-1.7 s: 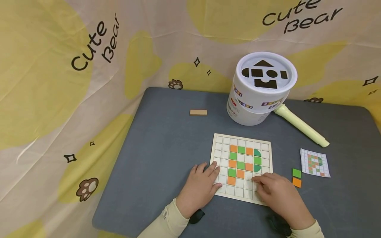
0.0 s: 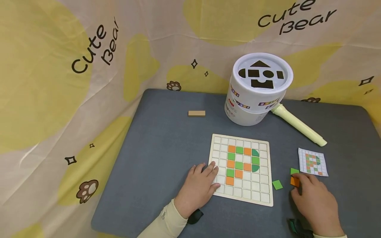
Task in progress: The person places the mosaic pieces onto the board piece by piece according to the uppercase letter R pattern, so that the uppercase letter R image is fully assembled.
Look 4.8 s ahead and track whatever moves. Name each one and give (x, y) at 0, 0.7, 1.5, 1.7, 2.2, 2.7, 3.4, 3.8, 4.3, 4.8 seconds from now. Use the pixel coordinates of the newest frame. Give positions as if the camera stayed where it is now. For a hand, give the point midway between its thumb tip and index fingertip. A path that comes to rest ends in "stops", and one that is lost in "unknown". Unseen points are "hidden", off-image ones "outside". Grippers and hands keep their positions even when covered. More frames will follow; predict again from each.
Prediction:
orange square tile: (295, 181) (293, 181) (293, 181) (293, 181) (293, 182) (291, 181) (290, 181) (290, 181) (285, 184) (280, 186)
green square tile: (294, 171) (294, 171) (294, 171) (294, 171) (294, 171) (294, 171) (265, 182) (248, 184) stops
right hand: (293, 184) (294, 184) (294, 184) (295, 184) (294, 185) (293, 183) (266, 184) (248, 191) (282, 182) (276, 187)

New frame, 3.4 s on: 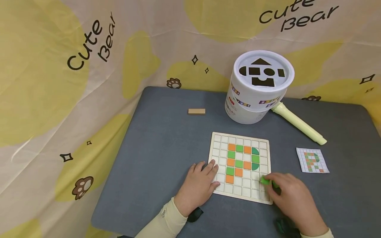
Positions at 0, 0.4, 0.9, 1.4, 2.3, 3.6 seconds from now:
orange square tile: (290, 179) (289, 179) (284, 182) (280, 185) (283, 189) (249, 192)
green square tile: (265, 180) (248, 183) stops
green square tile: (276, 184) (276, 184) (276, 184) (276, 184) (277, 185) (229, 189)
right hand: (265, 183) (247, 190) (281, 180) (276, 186) (277, 188) (243, 195)

